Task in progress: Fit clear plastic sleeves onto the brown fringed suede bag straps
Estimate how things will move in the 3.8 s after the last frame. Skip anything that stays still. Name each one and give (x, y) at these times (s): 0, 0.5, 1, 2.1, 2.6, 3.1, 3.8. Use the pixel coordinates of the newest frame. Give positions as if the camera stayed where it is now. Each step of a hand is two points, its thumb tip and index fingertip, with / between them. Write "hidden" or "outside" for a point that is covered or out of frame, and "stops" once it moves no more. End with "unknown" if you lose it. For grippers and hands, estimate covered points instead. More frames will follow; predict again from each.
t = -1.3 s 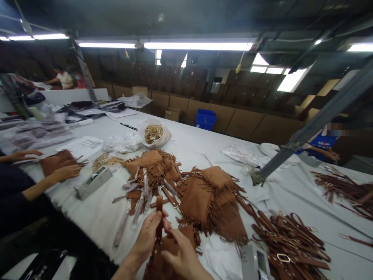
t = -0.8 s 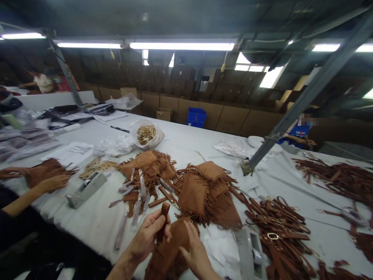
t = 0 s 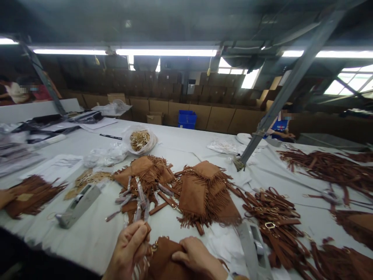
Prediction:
brown fringed suede bag with strap: (168, 261) (176, 270) (187, 270) hidden hidden (216, 269) (213, 267)
left hand: (147, 224)/(146, 238) (177, 237)/(179, 245) (196, 264)/(195, 268) unknown
right hand: (174, 251)/(182, 253) (179, 237)/(177, 242) (198, 258)/(196, 264) outside outside outside outside

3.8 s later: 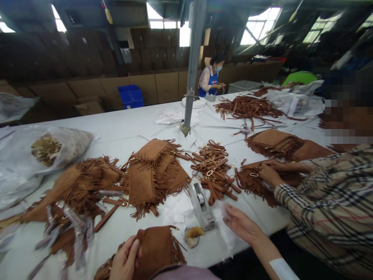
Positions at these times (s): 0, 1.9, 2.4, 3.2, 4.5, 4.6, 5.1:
brown fringed suede bag with strap: (152, 252) (141, 255) (144, 255) (150, 241) (152, 246) (152, 247) (150, 254)
long clear plastic sleeve: (226, 216) hidden (150, 216) (162, 192) (161, 189) (158, 196) (160, 195)
left hand: (141, 239)/(141, 248) (144, 229)/(146, 237) (140, 231)/(136, 222) (136, 231)/(138, 222) (145, 222)/(147, 223) (145, 225)/(145, 219) (145, 231)/(145, 214)

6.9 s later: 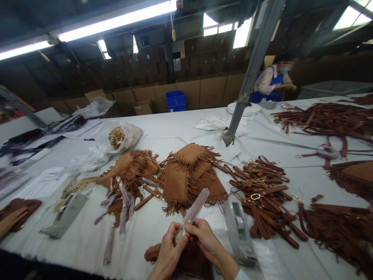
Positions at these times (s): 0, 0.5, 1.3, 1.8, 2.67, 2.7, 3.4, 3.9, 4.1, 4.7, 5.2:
long clear plastic sleeve: (193, 212) (197, 210) (181, 218) (183, 220) (188, 219) (189, 220) (193, 229) (192, 224) (195, 218) (187, 210) (184, 205)
left hand: (185, 231)/(185, 231) (184, 230)/(186, 230) (172, 232)/(169, 230) (174, 236)/(170, 234) (179, 238)/(177, 238) (180, 238)/(178, 239) (184, 249)/(184, 246) (183, 247)/(183, 236) (185, 245)/(187, 234) (182, 231)/(181, 231) (178, 225)/(179, 225)
right hand: (185, 225)/(185, 227) (185, 225)/(186, 226) (256, 242)/(258, 254) (255, 252)/(255, 262) unknown

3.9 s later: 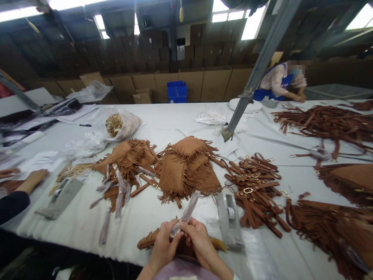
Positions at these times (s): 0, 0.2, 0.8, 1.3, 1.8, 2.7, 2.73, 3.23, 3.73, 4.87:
long clear plastic sleeve: (187, 212) (190, 207) (183, 199) (181, 194) (189, 197) (180, 192) (174, 190) (154, 196) (154, 215) hidden
left hand: (178, 232)/(178, 222) (179, 230)/(182, 220) (177, 218)/(176, 218) (174, 212)/(175, 213) (180, 218)/(175, 204) (174, 210)/(176, 214) (172, 209)/(175, 212) (158, 208)/(160, 211) (176, 229)/(180, 220) (159, 219)/(158, 231)
right hand: (181, 221)/(181, 224) (181, 218)/(183, 220) (179, 216)/(179, 213) (179, 214)/(181, 205) (179, 215)/(179, 209) (181, 204)/(178, 200) (180, 207)/(177, 200) (180, 220)/(175, 219) (182, 226)/(176, 226) (212, 214)/(212, 218)

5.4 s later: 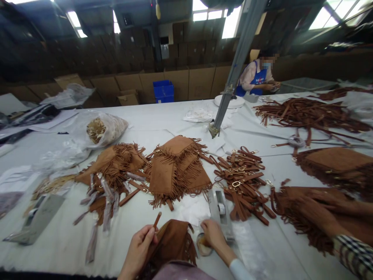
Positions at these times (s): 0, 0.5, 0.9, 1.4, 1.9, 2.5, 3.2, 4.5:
short clear plastic sleeve: (199, 225) (175, 227) (174, 234) (175, 232) (186, 211) (182, 213) (182, 214) (178, 209)
left hand: (155, 226)/(157, 239) (166, 225)/(169, 229) (170, 227)/(171, 231) (169, 223)/(170, 230) unknown
right hand: (203, 224)/(202, 231) (176, 223)/(175, 224) (170, 241)/(173, 245) (173, 236)/(177, 240) (182, 210)/(183, 215) (178, 212)/(178, 224) (173, 222)/(174, 222) (176, 218)/(174, 222)

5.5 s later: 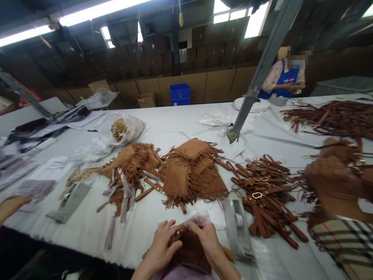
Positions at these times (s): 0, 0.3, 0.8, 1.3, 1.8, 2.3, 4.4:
brown fringed suede bag with strap: (186, 250) (190, 253) (188, 256) (190, 255) (194, 255) (192, 255) hidden
short clear plastic sleeve: (197, 221) (200, 219) (192, 226) (189, 220) (192, 219) (194, 220) hidden
left hand: (181, 243)/(181, 227) (183, 241)/(187, 237) (183, 234)/(184, 239) (182, 227)/(182, 227) (186, 228)/(183, 234) (185, 225)/(185, 230) unknown
right hand: (188, 222)/(188, 225) (192, 217)/(191, 222) (184, 232)/(184, 227) (184, 232)/(184, 228) (191, 225)/(188, 220) (189, 222)/(187, 220) unknown

